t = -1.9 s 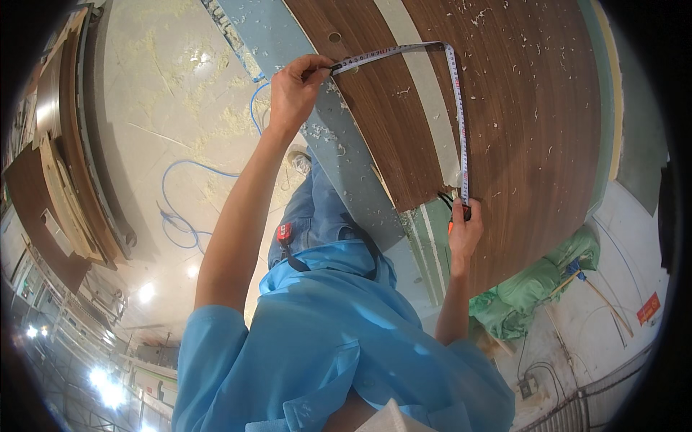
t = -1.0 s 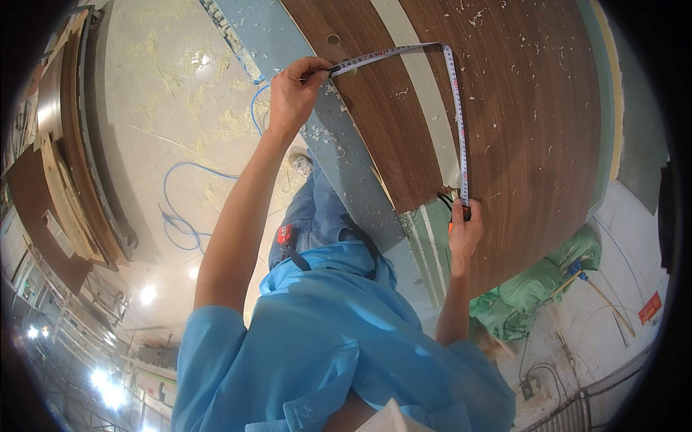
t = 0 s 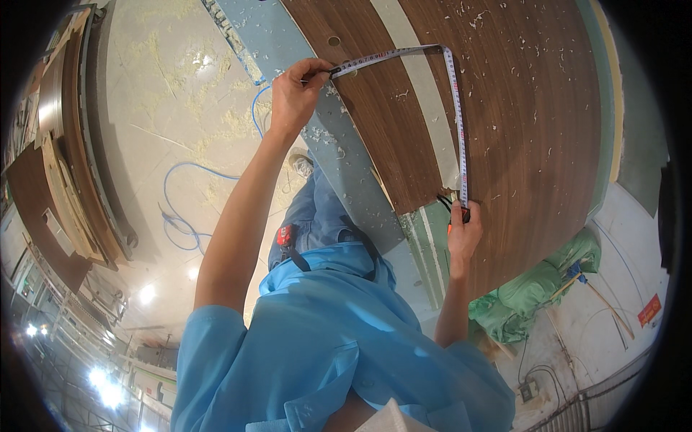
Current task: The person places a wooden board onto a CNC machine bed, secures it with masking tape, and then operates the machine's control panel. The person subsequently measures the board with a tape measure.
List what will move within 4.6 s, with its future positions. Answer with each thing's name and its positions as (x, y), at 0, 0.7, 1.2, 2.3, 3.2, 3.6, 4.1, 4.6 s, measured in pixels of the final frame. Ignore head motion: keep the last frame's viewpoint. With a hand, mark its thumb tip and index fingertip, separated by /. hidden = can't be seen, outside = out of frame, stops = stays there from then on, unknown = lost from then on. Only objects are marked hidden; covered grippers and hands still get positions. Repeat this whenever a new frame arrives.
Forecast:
orange and black tape measure: (462, 215) (462, 215) (463, 215) (444, 231) (333, 201) (316, 196) (309, 193) (309, 196)
left hand: (323, 76)/(326, 68) (323, 77)/(328, 68) (324, 77)/(328, 68) (296, 28)/(301, 23) (349, 38)/(360, 39) (350, 41)/(358, 42) stops
right hand: (456, 203)/(461, 206) (456, 202)/(462, 205) (456, 202)/(462, 205) (429, 220)/(439, 218) (333, 186)/(337, 193) (322, 183)/(323, 189) (316, 179)/(317, 184) (317, 182)/(316, 188)

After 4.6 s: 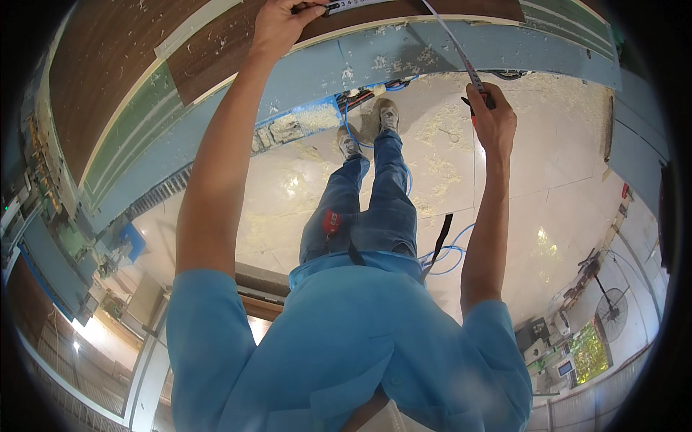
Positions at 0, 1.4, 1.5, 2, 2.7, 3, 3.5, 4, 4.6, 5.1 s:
orange and black tape measure: (484, 99) (484, 98) (483, 98) (475, 100) (501, 132) (477, 121) (376, 101) (341, 101) (392, 85) (415, 122)
left hand: (322, 11)/(324, 4) (320, 11)/(322, 3) (320, 10)/(322, 3) (316, 14)/(319, 6) (301, 82)/(297, 75) (318, 41)/(319, 41) (400, 47)/(411, 70) (348, 58)/(373, 70) (377, 69)/(391, 65) (393, 123)/(396, 128)
right hand: (471, 87)/(475, 93) (470, 87)/(475, 90) (470, 86)/(475, 91) (459, 98)/(466, 91) (508, 109)/(495, 103) (484, 98)/(477, 87) (409, 85)/(424, 75) (518, 27)/(517, 25) (419, 53)/(410, 33) (408, 143)/(404, 119)

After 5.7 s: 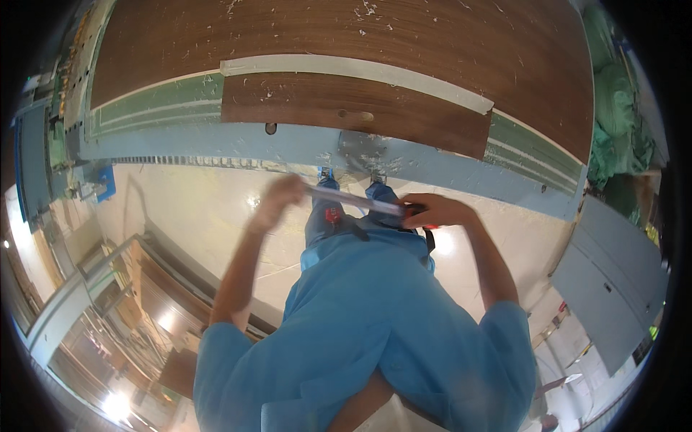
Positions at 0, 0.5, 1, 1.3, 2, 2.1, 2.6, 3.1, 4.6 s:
orange and black tape measure: (416, 214) (470, 161) (474, 181) (475, 182) (473, 183) (473, 183) (472, 187) (439, 261) (399, 270)
left hand: (301, 191)/(299, 194) (334, 128)/(332, 129) (334, 127)/(332, 130) (336, 126)/(335, 129) (338, 126)/(336, 129) (337, 125)/(334, 128) (332, 126)/(328, 120) (339, 108)/(342, 104) (342, 106)/(346, 102)
right hand: (404, 223)/(399, 208) (456, 159)/(463, 154) (467, 175)/(472, 168) (468, 175)/(473, 169) (467, 176)/(471, 171) (467, 177)/(471, 170) (466, 181)/(471, 175) (433, 256)/(438, 251) (396, 261)/(403, 260)

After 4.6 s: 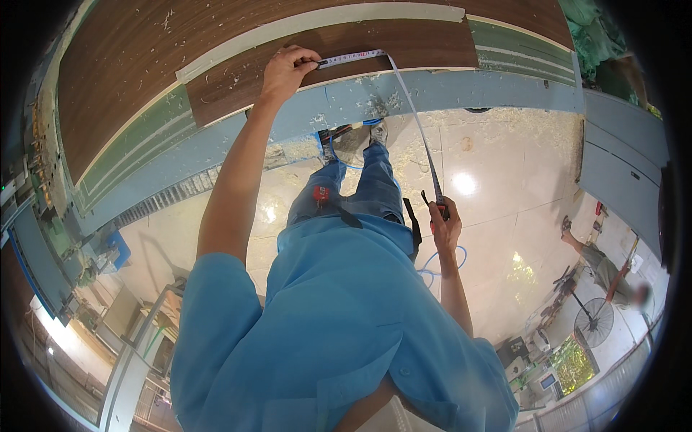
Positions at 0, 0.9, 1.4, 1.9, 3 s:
orange and black tape measure: (441, 211) (441, 210) (440, 211) (440, 211) (482, 88)
left hand: (315, 65)/(317, 60) (317, 66)/(319, 59) (318, 65)/(320, 60) (316, 66)/(319, 60) (188, 101)/(188, 106)
right hand: (433, 205)/(439, 202) (433, 204)/(439, 200) (431, 205)/(438, 200) (431, 205)/(438, 200) (475, 63)/(467, 65)

